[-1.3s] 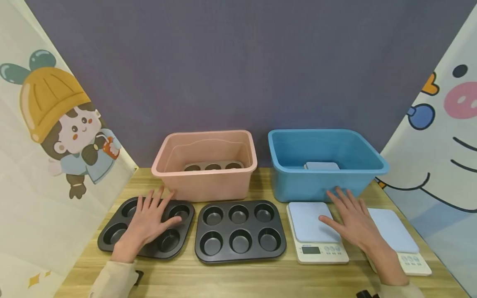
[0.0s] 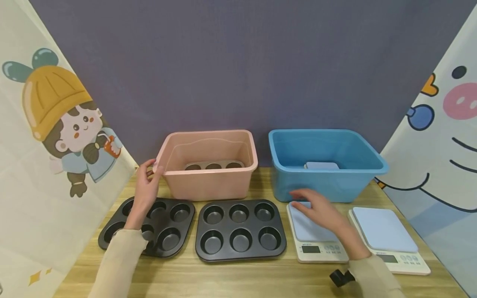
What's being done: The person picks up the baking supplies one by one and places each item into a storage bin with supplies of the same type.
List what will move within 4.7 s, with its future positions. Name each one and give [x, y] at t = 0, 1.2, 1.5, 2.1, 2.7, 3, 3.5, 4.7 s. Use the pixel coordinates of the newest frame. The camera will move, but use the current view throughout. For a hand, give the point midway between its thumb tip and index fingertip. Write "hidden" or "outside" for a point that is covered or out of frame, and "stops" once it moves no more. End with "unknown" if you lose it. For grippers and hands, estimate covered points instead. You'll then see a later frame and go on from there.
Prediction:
black six-cup muffin pan: [241, 230] [241, 230] [241, 230] [241, 230] [242, 231] [245, 231] [249, 226] [248, 183]
right hand: [293, 200] [272, 202] [268, 205] [266, 207] [268, 203] [268, 200] [270, 194] [288, 153]

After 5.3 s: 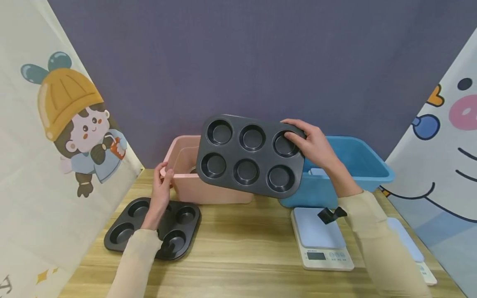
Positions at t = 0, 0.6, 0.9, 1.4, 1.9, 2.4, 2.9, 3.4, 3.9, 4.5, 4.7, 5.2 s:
black six-cup muffin pan: [250, 156] [240, 141] [236, 137] [226, 140] [219, 148] [217, 158] [216, 163] [219, 167] [219, 173] stops
right hand: [286, 127] [271, 112] [265, 109] [251, 112] [239, 123] [234, 135] [235, 141] [243, 148] [244, 148] [248, 151] [248, 153] [246, 160]

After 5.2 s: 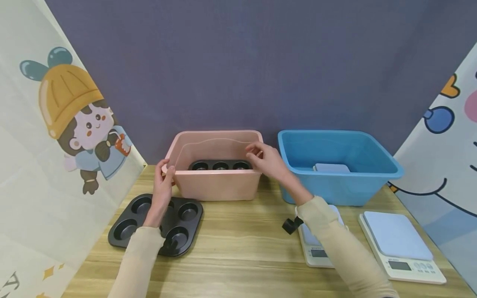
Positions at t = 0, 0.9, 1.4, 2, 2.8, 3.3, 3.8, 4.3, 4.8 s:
black six-cup muffin pan: [157, 224] [157, 224] [157, 224] [157, 224] [157, 224] [157, 224] [161, 225] [172, 226] [184, 225]
right hand: [248, 153] [233, 177] [222, 193] [211, 205] [201, 212] [198, 210] [201, 212] [207, 212] [217, 205]

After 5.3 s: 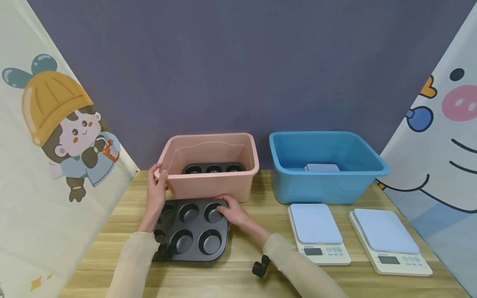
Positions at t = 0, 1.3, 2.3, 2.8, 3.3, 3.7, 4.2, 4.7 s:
black six-cup muffin pan: [186, 228] [206, 230] [222, 206] [226, 195] [224, 175] [222, 161] [215, 147] [209, 140]
right hand: [217, 205] [232, 197] [250, 174] [258, 161] [257, 143] [255, 130] [248, 117] [236, 110]

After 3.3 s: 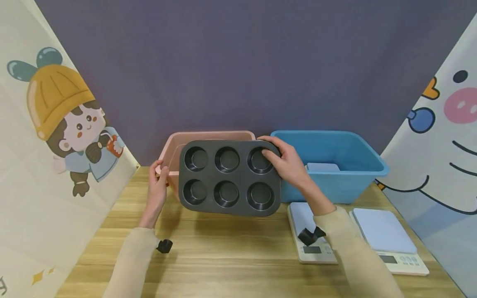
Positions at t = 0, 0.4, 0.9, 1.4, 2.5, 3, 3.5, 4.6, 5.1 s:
black six-cup muffin pan: [228, 176] [226, 162] [220, 147] [213, 140] [208, 147] [207, 159] [215, 160] [215, 168] [215, 168]
right hand: [262, 144] [261, 131] [254, 117] [242, 110] [228, 121] [227, 136] [240, 141] [304, 145] [339, 148]

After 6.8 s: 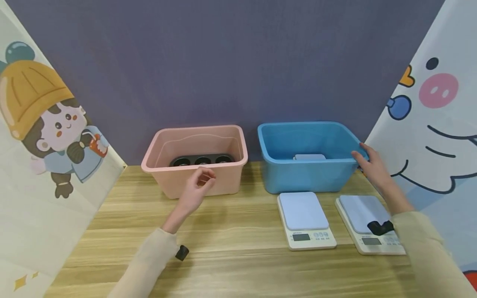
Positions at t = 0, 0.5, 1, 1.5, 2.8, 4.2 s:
left hand: [216, 178] [237, 181] [255, 184] [268, 188] [283, 195] [287, 203]

